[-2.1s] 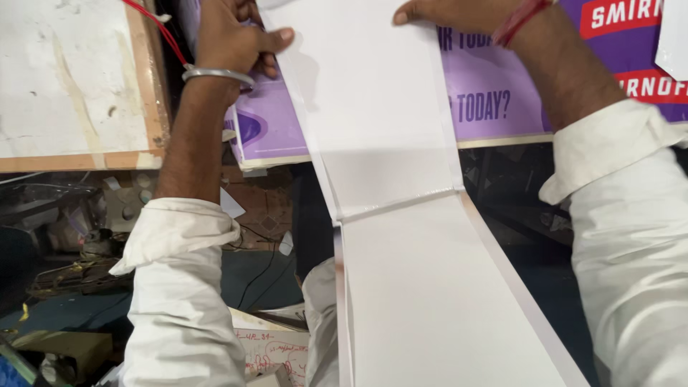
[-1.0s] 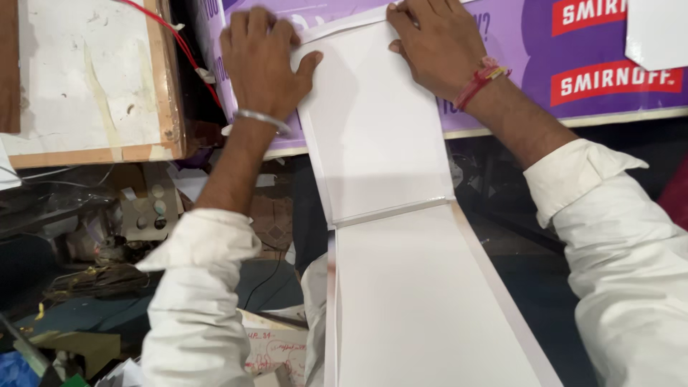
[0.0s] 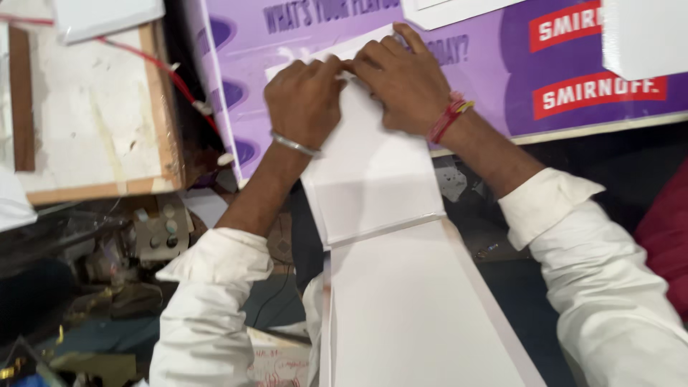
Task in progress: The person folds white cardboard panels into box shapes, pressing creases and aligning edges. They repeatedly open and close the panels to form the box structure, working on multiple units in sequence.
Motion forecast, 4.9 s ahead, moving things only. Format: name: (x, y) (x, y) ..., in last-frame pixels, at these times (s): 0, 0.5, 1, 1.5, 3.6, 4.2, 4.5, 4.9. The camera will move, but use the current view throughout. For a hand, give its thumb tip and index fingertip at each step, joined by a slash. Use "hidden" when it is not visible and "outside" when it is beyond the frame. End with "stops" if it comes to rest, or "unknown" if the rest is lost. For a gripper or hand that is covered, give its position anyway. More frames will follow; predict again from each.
white two-panel cardboard cover: (385, 232) (381, 240) (380, 230) (384, 229) (330, 142) (335, 129) (338, 128) (332, 126)
left hand: (337, 95)/(331, 82) (347, 94)/(343, 54) (350, 97)/(344, 75) (337, 117)/(280, 73) (310, 237)/(297, 218) (266, 130)/(282, 133) (313, 150)/(261, 97) (372, 173)/(326, 105)
right hand: (387, 105)/(356, 67) (366, 103)/(353, 55) (360, 94)/(360, 64) (360, 97)/(361, 43) (346, 27)/(365, 4) (342, 127)/(323, 89) (339, 132)/(323, 87) (338, 132)/(317, 86)

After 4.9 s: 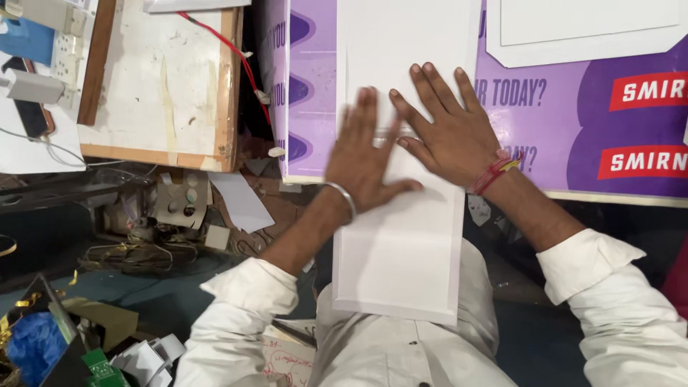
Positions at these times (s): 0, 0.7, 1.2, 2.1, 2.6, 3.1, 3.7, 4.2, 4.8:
white two-panel cardboard cover: (404, 135) (400, 138) (397, 133) (324, 78) outside outside outside stops
white two-panel cardboard cover: (585, 28) (585, 28) (585, 28) (585, 28) (585, 28) (585, 28) (585, 28) outside outside
left hand: (421, 187)/(393, 111) (417, 151)/(390, 80) (368, 155)/(339, 114) (263, 68)/(245, 54) outside unknown
right hand: (400, 140)/(393, 92) (395, 146)/(394, 89) (391, 148)/(396, 88) (393, 131)/(395, 77) (375, 97)/(372, 54) (370, 94)/(368, 67) (378, 106)/(377, 78) (493, 32)/outside (408, 213)/(419, 142)

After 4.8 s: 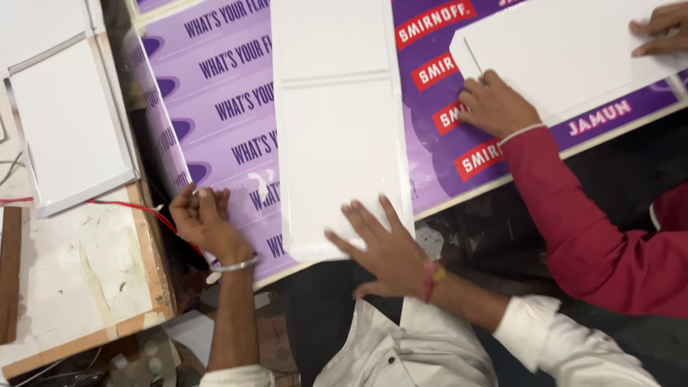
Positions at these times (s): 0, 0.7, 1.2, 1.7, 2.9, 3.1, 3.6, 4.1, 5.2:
white two-panel cardboard cover: (335, 78) (353, 107) (337, 148) (286, 199) (309, 225) (307, 227) (302, 223) (296, 227) (299, 218)
left hand: (209, 189)/(201, 187) (295, 238)/(284, 233) (299, 233)/(278, 217) (197, 273)/(179, 230) (319, 180)/(298, 152) (330, 195)/(295, 153) (330, 195)/(296, 151) (328, 193)/(293, 149) (336, 187)/(299, 147)
right hand: (356, 282)/(331, 224) (409, 274)/(381, 259) (370, 363)/(338, 339) (333, 200)/(283, 139) (363, 164)/(354, 129) (357, 184)/(353, 129) (366, 193)/(366, 133) (366, 158)/(376, 98) (339, 187)/(342, 124)

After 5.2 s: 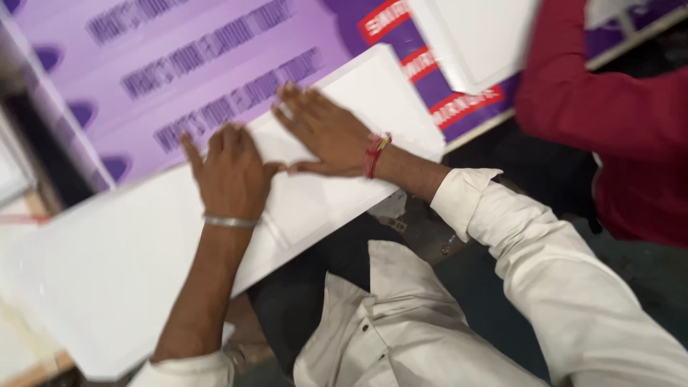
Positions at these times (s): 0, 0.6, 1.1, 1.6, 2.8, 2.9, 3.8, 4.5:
white two-panel cardboard cover: (256, 204) (230, 216) (254, 199) (259, 203) (285, 212) (286, 212) (293, 207) (286, 207)
left hand: (286, 167)/(237, 128) (246, 185)/(215, 149) (191, 199)/(164, 181) (216, 183)/(193, 158) (214, 199)/(177, 185) (220, 213)/(180, 190) (177, 224)/(168, 210) (153, 227)/(113, 214)
right hand: (288, 165)/(281, 97) (335, 134)/(350, 74) (226, 192)/(205, 144) (238, 196)/(222, 167) (248, 206)/(235, 163) (233, 218)/(220, 169) (228, 206)/(218, 178) (229, 204)/(218, 174)

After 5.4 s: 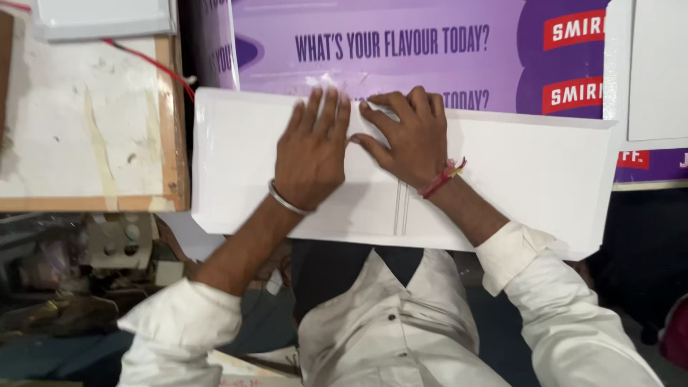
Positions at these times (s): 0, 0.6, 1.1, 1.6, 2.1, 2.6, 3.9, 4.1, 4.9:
white two-panel cardboard cover: (403, 175) (407, 184) (404, 183) (406, 160) stops
left hand: (350, 139)/(345, 102) (382, 162)/(376, 127) (387, 148)/(380, 109) (375, 153)/(371, 99) (327, 157)/(371, 134) (349, 159)/(370, 135) (319, 150)/(323, 144) (335, 140)/(334, 133) (350, 130)/(351, 129)
right hand: (356, 140)/(367, 112) (406, 108)/(404, 93) (394, 154)/(398, 111) (487, 150)/(478, 88) (536, 186)/(501, 156) (519, 186)/(502, 152) (383, 134)/(367, 121) (302, 17)/outside outside

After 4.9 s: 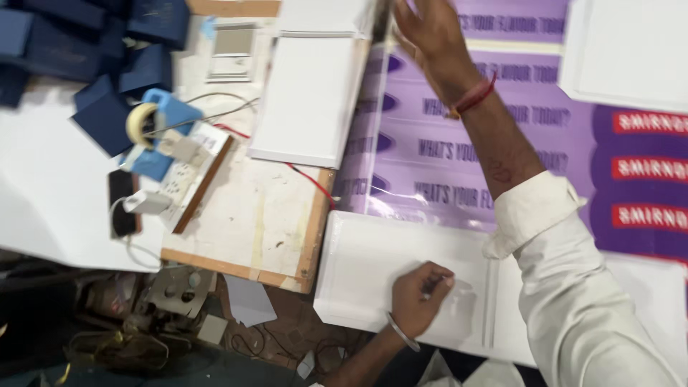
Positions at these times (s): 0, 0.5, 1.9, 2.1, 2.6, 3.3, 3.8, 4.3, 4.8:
white two-panel cardboard cover: (491, 296) (478, 304) (653, 300) (646, 312) (541, 311) (441, 258) (433, 266) (415, 275) (419, 275)
small brass-coloured cutter: (400, 37) (310, 29) stops
left hand: (449, 280)/(448, 277) (431, 286)/(433, 282) (471, 309)/(466, 280) (483, 305)/(483, 269) (461, 302)/(431, 241) (517, 263)/(539, 219) (496, 267)/(507, 238) (500, 280)/(503, 246) (505, 290)/(499, 243)
right hand: (405, 27)/outside (476, 260)/(475, 208) outside outside (676, 357)/outside (437, 344)/(418, 329) (547, 287)/(565, 240) (552, 291)/(558, 254) (513, 273)/(542, 243)

